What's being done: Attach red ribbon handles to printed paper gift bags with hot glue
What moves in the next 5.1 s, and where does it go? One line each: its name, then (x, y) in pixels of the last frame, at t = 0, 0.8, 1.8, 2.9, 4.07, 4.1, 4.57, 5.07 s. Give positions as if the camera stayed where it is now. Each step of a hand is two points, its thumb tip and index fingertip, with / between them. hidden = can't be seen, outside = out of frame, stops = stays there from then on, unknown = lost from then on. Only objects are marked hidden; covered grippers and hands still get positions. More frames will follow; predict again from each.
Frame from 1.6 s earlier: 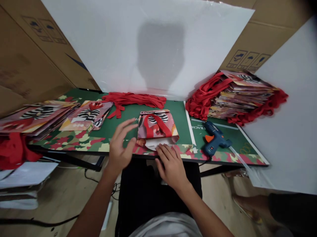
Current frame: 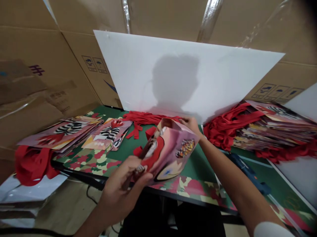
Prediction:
printed paper gift bag: (167, 150) (178, 178) (174, 193) (175, 193) (180, 190) (181, 190) (179, 180) (170, 175)
red ribbon handle: (182, 120) (220, 201) (209, 231) (213, 230) outside outside (207, 211) (244, 224)
left hand: (147, 172)/(147, 170) (169, 188)/(155, 168) outside/(171, 209) outside/(181, 215) (197, 236)/(180, 215) outside/(181, 215) (167, 208)/(148, 187) (160, 202)/(140, 180)
right hand: (179, 116)/(180, 116) (178, 176)/(172, 182) (204, 229)/(197, 231) (203, 226)/outside (199, 224)/(196, 210) (198, 224)/(197, 210) (226, 216)/(233, 229) unknown

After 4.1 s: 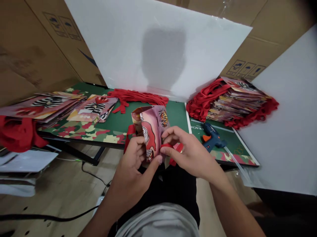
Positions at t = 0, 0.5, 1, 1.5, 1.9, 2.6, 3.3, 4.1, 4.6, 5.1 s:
printed paper gift bag: (152, 132) (153, 129) (147, 128) (160, 134) (155, 136) (157, 136) (152, 135) (149, 133) (153, 134) (153, 136)
red ribbon handle: (173, 153) (172, 146) (194, 151) (197, 155) (168, 149) (167, 164) (169, 162) (169, 162) (176, 162) (179, 163)
left hand: (161, 154)/(151, 146) (142, 145)/(129, 135) (138, 143)/(122, 133) (150, 149)/(136, 139) (151, 147)/(139, 139) (157, 153)/(146, 134) (158, 149)/(143, 135) (159, 153)/(145, 137) (162, 154)/(150, 139) (164, 155)/(147, 140)
right hand: (162, 149)/(161, 140) (184, 148)/(189, 157) unknown

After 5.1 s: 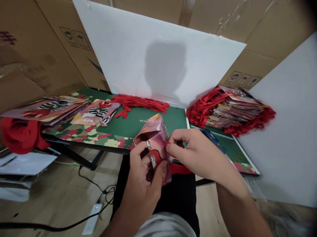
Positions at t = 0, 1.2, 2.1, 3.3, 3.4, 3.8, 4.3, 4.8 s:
printed paper gift bag: (155, 142) (153, 139) (152, 139) (156, 117) (155, 118) (156, 120) stops
red ribbon handle: (179, 169) (175, 166) (173, 160) (158, 146) (159, 148) (156, 150) (159, 150) (158, 153)
left hand: (164, 161)/(148, 146) (161, 161)/(151, 144) (159, 156)/(149, 140) (156, 128)/(171, 127) (155, 132)/(170, 129) (156, 137)/(168, 134) (150, 137)/(158, 133) (151, 149)/(153, 141)
right hand: (171, 147)/(173, 158) (169, 147)/(172, 157) (161, 145)/(169, 143) (167, 132)/(171, 129) (166, 134)/(170, 132) (164, 145)/(167, 141) (168, 135)/(163, 131) (163, 137)/(160, 135)

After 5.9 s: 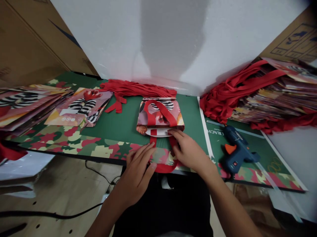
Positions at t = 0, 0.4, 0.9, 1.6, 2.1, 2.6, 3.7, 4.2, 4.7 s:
red ribbon handle: (164, 168) (163, 167) (166, 165) (164, 164) (169, 162) (163, 162) stops
blue hot glue gun: (239, 150) (239, 150) (239, 150) (239, 150) (239, 150) (237, 146) (192, 144) (181, 142) (181, 141)
left hand: (151, 163)/(158, 150) (151, 147)/(155, 136) (157, 143)/(156, 138) (147, 143)/(156, 140) (151, 142)/(158, 135) (148, 134)/(128, 110) (149, 137)/(138, 113) (151, 139)/(138, 113) (152, 139)/(138, 114)
right hand: (176, 145)/(167, 131) (174, 142)/(168, 133) (170, 140)/(165, 132) (168, 137)/(165, 134) (191, 140)/(186, 132) (227, 149)/(232, 163) (187, 166)/(187, 162) (177, 161)/(176, 154) unknown

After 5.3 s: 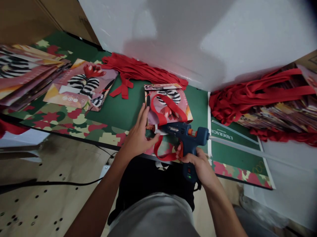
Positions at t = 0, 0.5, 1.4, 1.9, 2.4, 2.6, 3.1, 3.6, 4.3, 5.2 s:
blue hot glue gun: (188, 140) (195, 139) (197, 141) (194, 140) (207, 148) (208, 147) (189, 141) (188, 139) (194, 139) (189, 140)
right hand: (183, 158)/(180, 150) (189, 156)/(187, 154) (190, 156)/(195, 161) (186, 154)/(191, 156) (198, 166)/(197, 158) (199, 163)/(199, 152) (182, 153)/(181, 148) (181, 153)/(181, 153) (185, 152)/(185, 153) (187, 153)/(191, 158)

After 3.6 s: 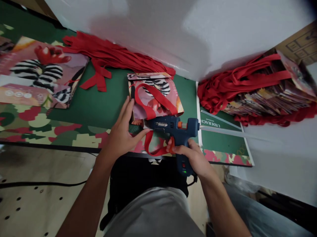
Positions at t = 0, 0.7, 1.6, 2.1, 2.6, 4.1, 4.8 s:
blue hot glue gun: (178, 132) (185, 131) (183, 132) (200, 135) (185, 134) (184, 132) (190, 131)
right hand: (173, 148)/(172, 147) (177, 146)/(176, 146) (178, 146)/(182, 151) (185, 149)/(187, 144) (179, 148)/(175, 141) (176, 148)/(174, 146) (185, 147)/(187, 147)

